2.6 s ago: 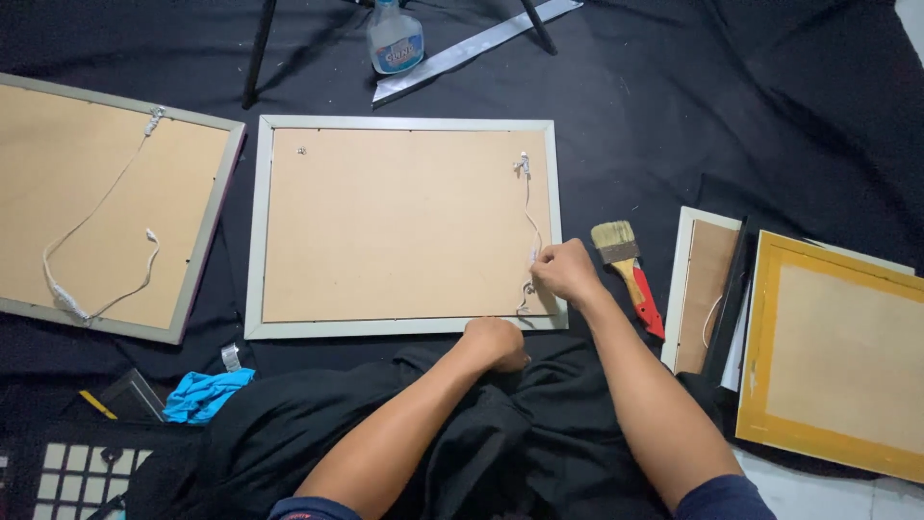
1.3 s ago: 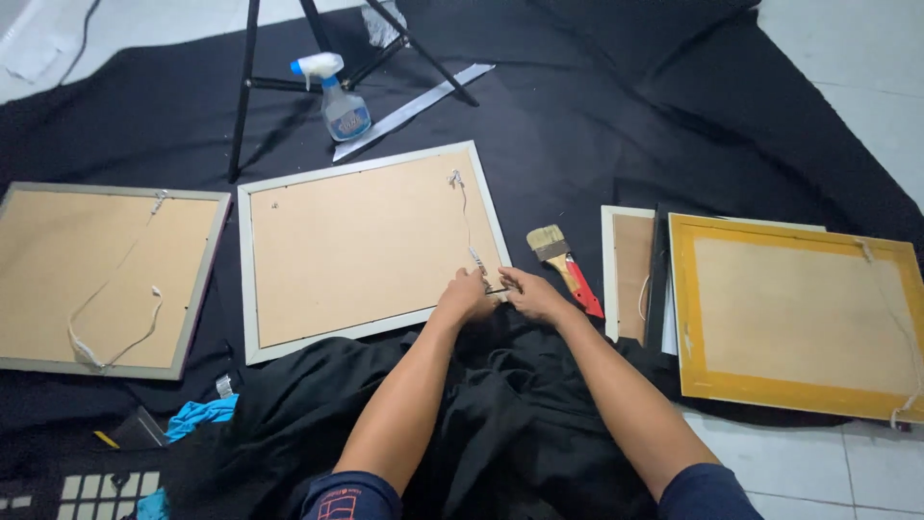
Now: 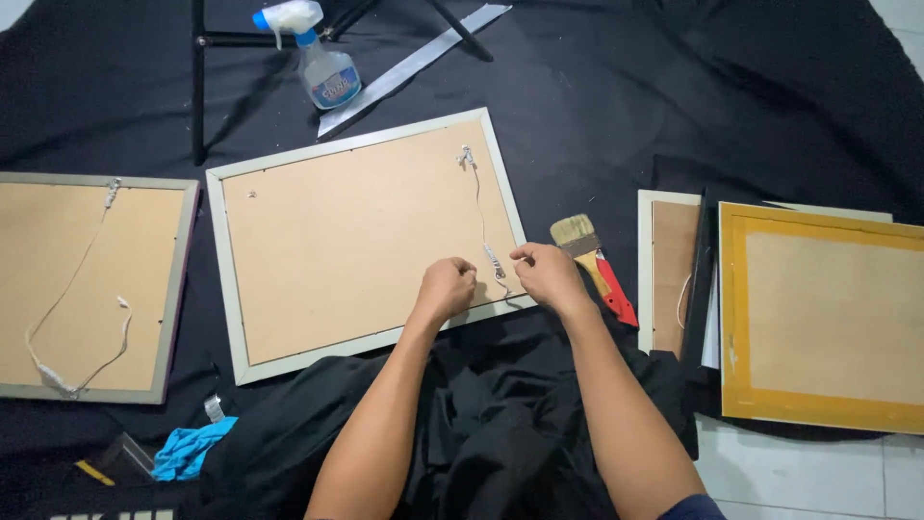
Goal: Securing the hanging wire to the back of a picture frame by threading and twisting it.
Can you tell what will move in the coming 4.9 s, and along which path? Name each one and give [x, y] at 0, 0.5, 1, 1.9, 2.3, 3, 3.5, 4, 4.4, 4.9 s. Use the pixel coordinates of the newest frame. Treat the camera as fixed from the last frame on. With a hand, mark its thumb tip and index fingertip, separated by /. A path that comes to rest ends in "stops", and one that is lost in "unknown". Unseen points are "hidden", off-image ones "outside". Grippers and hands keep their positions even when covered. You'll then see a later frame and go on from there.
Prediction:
left hand: [469, 275]/[473, 276] [490, 284]/[493, 272] [488, 283]/[494, 266] [494, 285]/[492, 275] [488, 260]/[494, 260] [456, 244]/[445, 245] [492, 283]/[486, 252] [489, 282]/[484, 253] [492, 282]/[487, 253] [485, 270]/[473, 252]
right hand: [526, 266]/[512, 261] [506, 278]/[499, 271] [509, 277]/[507, 285] [512, 271]/[505, 271] [509, 268]/[502, 264] [501, 272]/[500, 270] [505, 270]/[499, 260] [507, 271]/[501, 271] [509, 271]/[511, 280] [509, 265]/[504, 267]

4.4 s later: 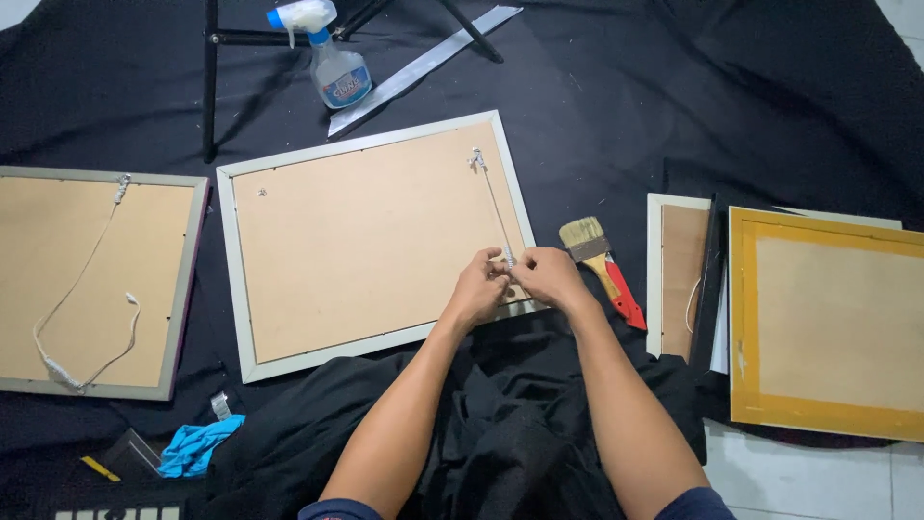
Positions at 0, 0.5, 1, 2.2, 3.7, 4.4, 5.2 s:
left hand: [504, 281]/[498, 253] [497, 270]/[485, 252] [513, 287]/[490, 256] [488, 268]/[486, 272] [510, 282]/[513, 280] [507, 267]/[511, 278] [505, 287]/[502, 283]
right hand: [520, 271]/[522, 280] [520, 265]/[515, 268] [506, 271]/[509, 266] [506, 280]/[502, 273] [513, 272]/[503, 257] [511, 247]/[513, 231] [503, 270]/[503, 266]

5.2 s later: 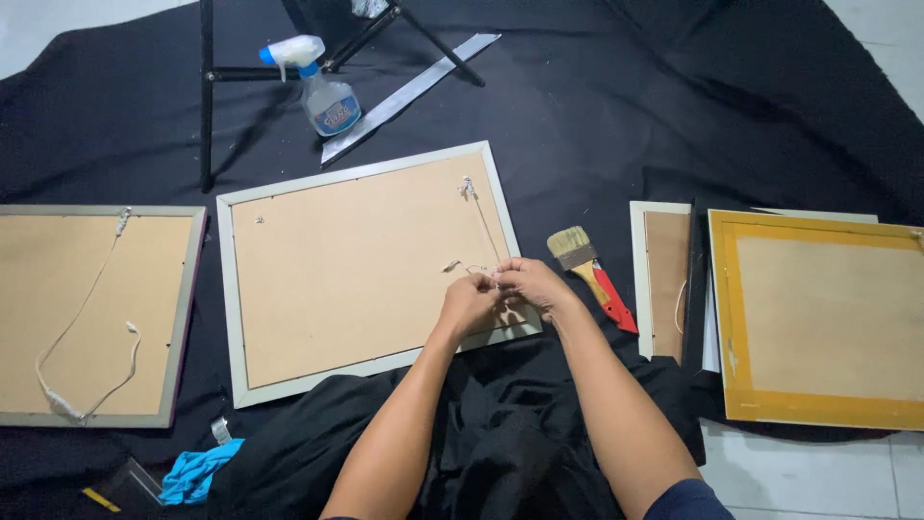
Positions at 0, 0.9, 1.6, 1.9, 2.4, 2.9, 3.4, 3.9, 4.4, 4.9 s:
left hand: [497, 295]/[495, 292] [491, 283]/[496, 295] [466, 270]/[475, 273] [449, 249]/[454, 244] [501, 294]/[497, 284] [498, 288]/[499, 290] [490, 278]/[495, 295] [484, 278]/[482, 286] [509, 298]/[503, 297] [506, 298]/[504, 300]
right hand: [494, 279]/[494, 276] [520, 234]/[515, 219] [499, 281]/[497, 283] [499, 275]/[496, 277] [501, 277]/[502, 276] [492, 262]/[489, 258] [497, 285]/[496, 283] [501, 283]/[496, 283] [499, 277]/[502, 274] [511, 278]/[505, 260]

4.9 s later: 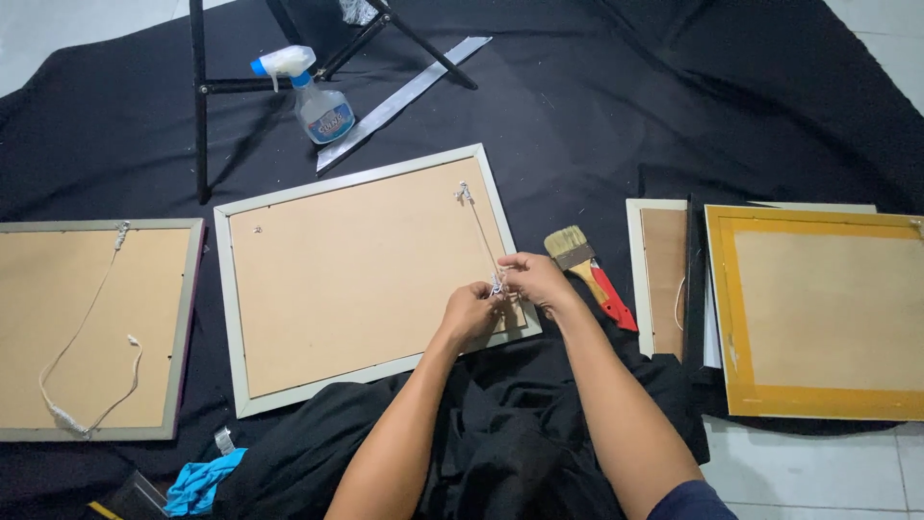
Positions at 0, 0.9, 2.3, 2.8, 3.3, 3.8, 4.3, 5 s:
white hanging cord: [491, 260] [490, 257] [509, 267] [517, 266] [518, 253] [509, 260] [508, 261] [499, 279]
white-edged picture frame: [365, 276] [365, 276] [365, 276] [365, 276] [400, 259] [381, 262] [371, 267] [371, 267]
left hand: [503, 302]/[502, 304] [505, 293]/[503, 303] [431, 269]/[438, 266] [471, 295]/[474, 291] [480, 323]/[479, 316] [484, 324]/[480, 318] [467, 322]/[469, 319] [487, 311]/[487, 302]
right hand: [507, 282]/[500, 264] [503, 270]/[501, 260] [508, 287]/[503, 283] [515, 275]/[519, 271] [520, 264]/[521, 255] [512, 275]/[514, 265] [518, 283]/[515, 283] [507, 289]/[513, 291]

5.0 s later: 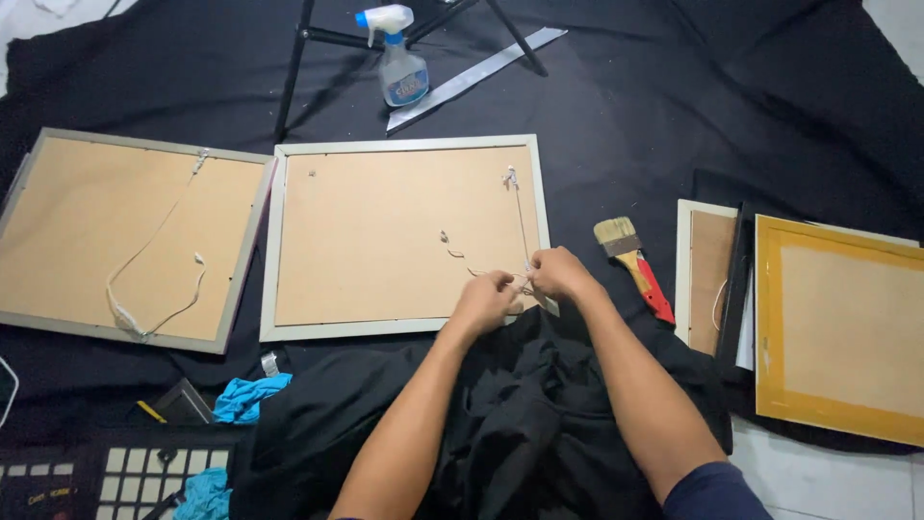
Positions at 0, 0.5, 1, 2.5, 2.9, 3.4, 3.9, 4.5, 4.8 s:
white hanging cord: [525, 263] [522, 257] [516, 227] [510, 261] [515, 263] [524, 253] [515, 264] stops
left hand: [511, 291]/[510, 283] [526, 294]/[526, 284] [513, 290]/[515, 286] [519, 275]/[524, 281] [525, 276]/[527, 278] [530, 279]/[528, 283] [521, 268]/[526, 282] [522, 278]/[529, 285] [525, 281]/[530, 284]
right hand: [532, 274]/[536, 278] [525, 270]/[541, 278] [507, 253]/[502, 259] [510, 258]/[507, 261] [517, 263]/[520, 255] [521, 224]/[525, 216] [523, 259]/[524, 259] [512, 265]/[517, 266] [509, 269]/[521, 272]

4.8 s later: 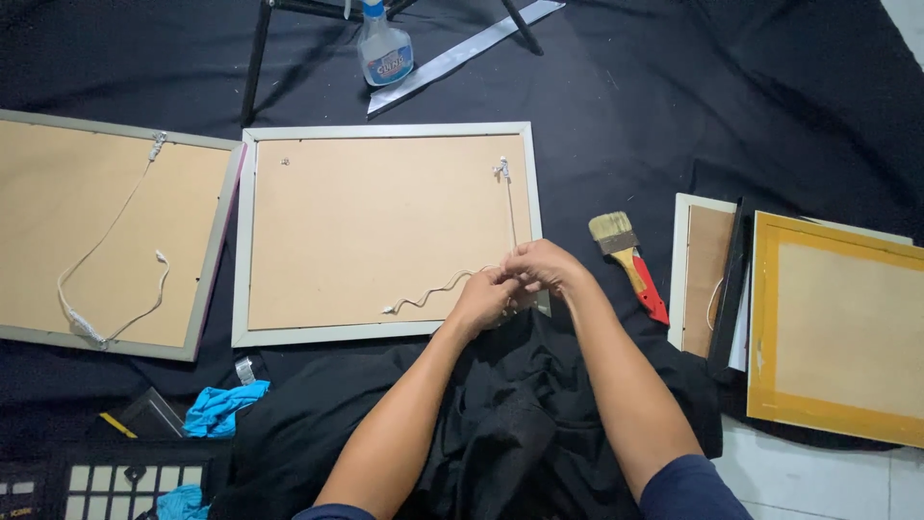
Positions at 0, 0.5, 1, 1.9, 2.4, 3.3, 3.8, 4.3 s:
white hanging cord: [498, 269] [504, 263] [506, 257] [516, 259] [511, 267] [511, 236] [511, 240] [513, 256]
left hand: [515, 283]/[520, 285] [517, 283]/[514, 291] [517, 288]/[517, 284] [520, 287]/[519, 284] [522, 273]/[522, 279] [498, 251]/[507, 280] [512, 254]/[517, 287] [515, 268]/[518, 288]
right hand: [497, 269]/[510, 271] [504, 267]/[507, 265] [508, 253]/[516, 251] [510, 235]/[521, 243] [511, 246]/[519, 245] [500, 265]/[509, 263] [508, 268]/[509, 259] [514, 244]/[518, 240]

